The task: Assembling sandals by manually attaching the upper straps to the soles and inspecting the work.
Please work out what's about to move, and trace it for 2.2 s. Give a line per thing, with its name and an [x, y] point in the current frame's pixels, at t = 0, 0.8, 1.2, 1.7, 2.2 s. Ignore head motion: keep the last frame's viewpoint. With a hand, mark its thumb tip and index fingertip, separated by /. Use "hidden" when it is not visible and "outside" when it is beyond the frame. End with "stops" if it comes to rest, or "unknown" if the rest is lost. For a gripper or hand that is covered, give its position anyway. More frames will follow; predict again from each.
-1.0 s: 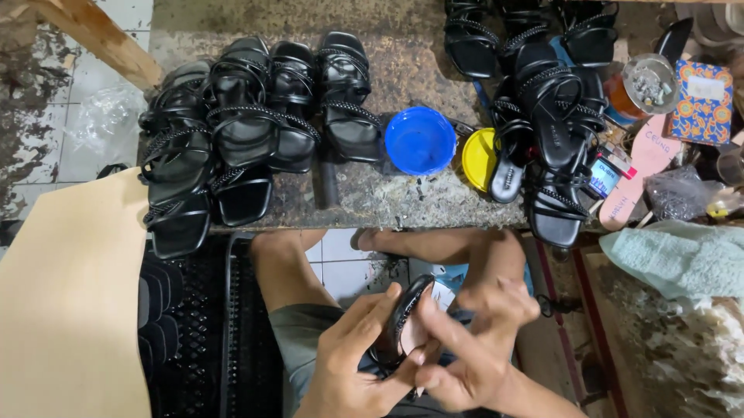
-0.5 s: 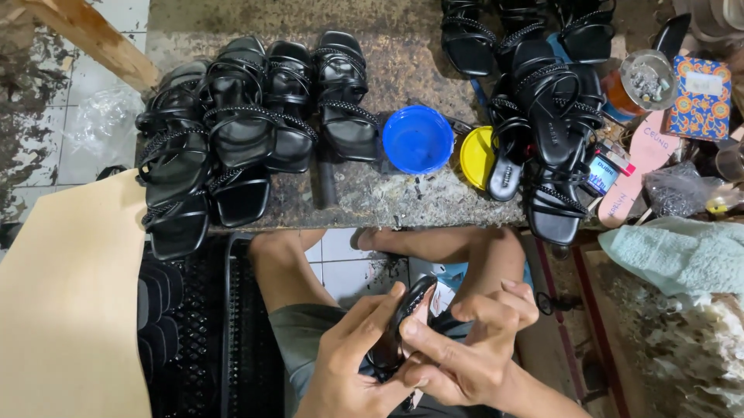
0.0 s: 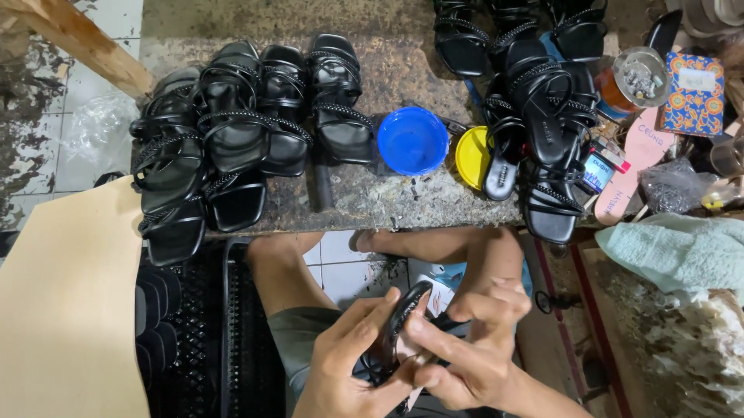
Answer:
black strappy sandal with pink underside: [401, 339] [379, 332] [365, 336] [391, 337] [399, 338]
left hand: [423, 360]/[398, 292] [389, 325]/[370, 260] [374, 332]/[363, 264] [399, 354]/[394, 288] [396, 366]/[402, 304]
right hand: [433, 372]/[416, 310] [430, 233]/[428, 203] [415, 171]/[421, 155] [429, 342]/[405, 291] [433, 374]/[420, 320]

